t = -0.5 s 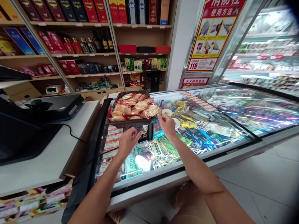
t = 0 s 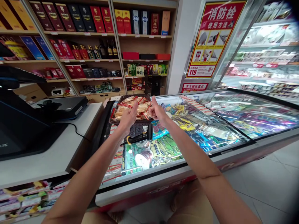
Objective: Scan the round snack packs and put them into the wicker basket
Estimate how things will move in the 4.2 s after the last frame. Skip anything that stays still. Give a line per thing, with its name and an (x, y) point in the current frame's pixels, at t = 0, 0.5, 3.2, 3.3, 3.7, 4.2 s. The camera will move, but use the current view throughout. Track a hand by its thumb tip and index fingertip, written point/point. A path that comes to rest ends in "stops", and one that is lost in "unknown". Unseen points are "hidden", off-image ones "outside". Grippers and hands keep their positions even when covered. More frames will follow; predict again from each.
black handheld barcode scanner: (146, 134) (146, 134) (142, 105) (142, 105) (133, 100) (128, 98)
round snack pack with red edges: hidden hidden hidden hidden (148, 109) (139, 107)
left hand: (136, 102)/(131, 117) (134, 87)/(130, 103) (143, 111)/(140, 115) (143, 111)/(140, 115) (135, 105)/(131, 111) (131, 105)/(126, 110)
right hand: (152, 97)/(152, 115) (147, 87)/(150, 103) (165, 103)/(166, 106) (165, 103)/(166, 106) (175, 112)/(176, 111) (146, 109)/(145, 108)

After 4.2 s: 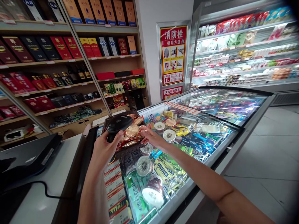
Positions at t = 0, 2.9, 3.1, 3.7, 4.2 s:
black handheld barcode scanner: (118, 125) (134, 131) (134, 131) (105, 129) (100, 133)
left hand: (123, 132)/(119, 141) (137, 138)/(128, 147) (137, 138)/(128, 147) (109, 136)/(103, 147) (106, 138)/(102, 148)

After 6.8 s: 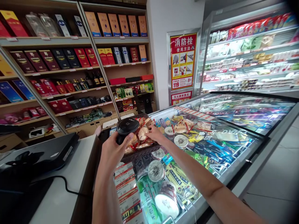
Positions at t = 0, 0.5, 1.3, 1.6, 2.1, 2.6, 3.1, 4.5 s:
black handheld barcode scanner: (127, 128) (135, 127) (116, 124) (114, 125) (121, 127) (129, 128) (126, 127) (117, 129)
round snack pack with red edges: (144, 133) (151, 117) (175, 123) hidden hidden hidden hidden hidden
round snack pack with red edges: hidden hidden hidden hidden (147, 136) (150, 122) (151, 125) hidden
left hand: (132, 133)/(128, 139) (140, 132)/(135, 137) (123, 129)/(119, 138) (121, 130)/(118, 139) (127, 132)/(122, 142) (135, 134)/(130, 143) (131, 132)/(127, 141) (122, 136)/(117, 146)
right hand: (145, 134)/(148, 131) (154, 119)/(157, 117) (170, 113)/(168, 113) unknown

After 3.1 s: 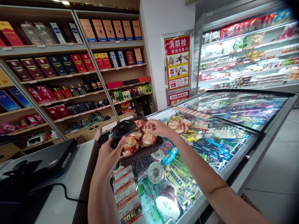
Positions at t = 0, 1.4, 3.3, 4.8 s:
black handheld barcode scanner: (122, 131) (114, 134) (117, 133) (132, 134)
left hand: (128, 135)/(124, 144) (120, 141)/(115, 150) (122, 140)/(117, 151) (137, 140)/(131, 149)

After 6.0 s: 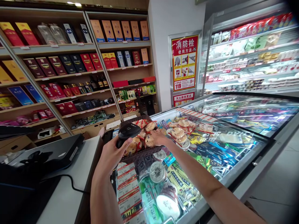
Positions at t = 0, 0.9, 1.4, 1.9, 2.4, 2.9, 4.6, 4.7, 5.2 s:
black handheld barcode scanner: (128, 133) (132, 133) (131, 133) (128, 133) (130, 132) (132, 131) (137, 132) stops
round snack pack with red edges: (150, 141) (152, 131) (168, 132) hidden hidden hidden hidden hidden hidden
left hand: (132, 139)/(126, 148) (136, 141)/(129, 150) (135, 140)/(128, 149) (133, 139)/(128, 147) (135, 137)/(131, 143) (137, 137)/(131, 145) (142, 140)/(137, 136) (143, 141)/(138, 139) (143, 140)/(137, 142)
right hand: (151, 147)/(150, 134) (154, 140)/(148, 125) (168, 137)/(166, 128) (153, 124)/(158, 121) (153, 124)/(156, 120) (153, 120)/(156, 119) (156, 123)/(155, 123) (155, 123)/(154, 122) (159, 120)/(157, 120)

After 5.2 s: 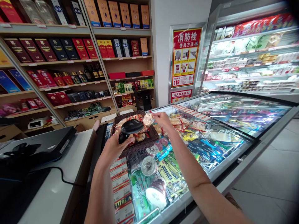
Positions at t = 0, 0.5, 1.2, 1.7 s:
black handheld barcode scanner: (131, 128) (112, 129) (115, 128) (116, 128)
round snack pack with red edges: (148, 119) (158, 129) stops
left hand: (134, 137)/(129, 138) (118, 139)/(112, 141) (119, 140)/(114, 142) (120, 140)/(115, 142)
right hand: (154, 117)/(151, 116) (157, 121)/(157, 120) (139, 133)/(136, 127) (146, 125)/(138, 121)

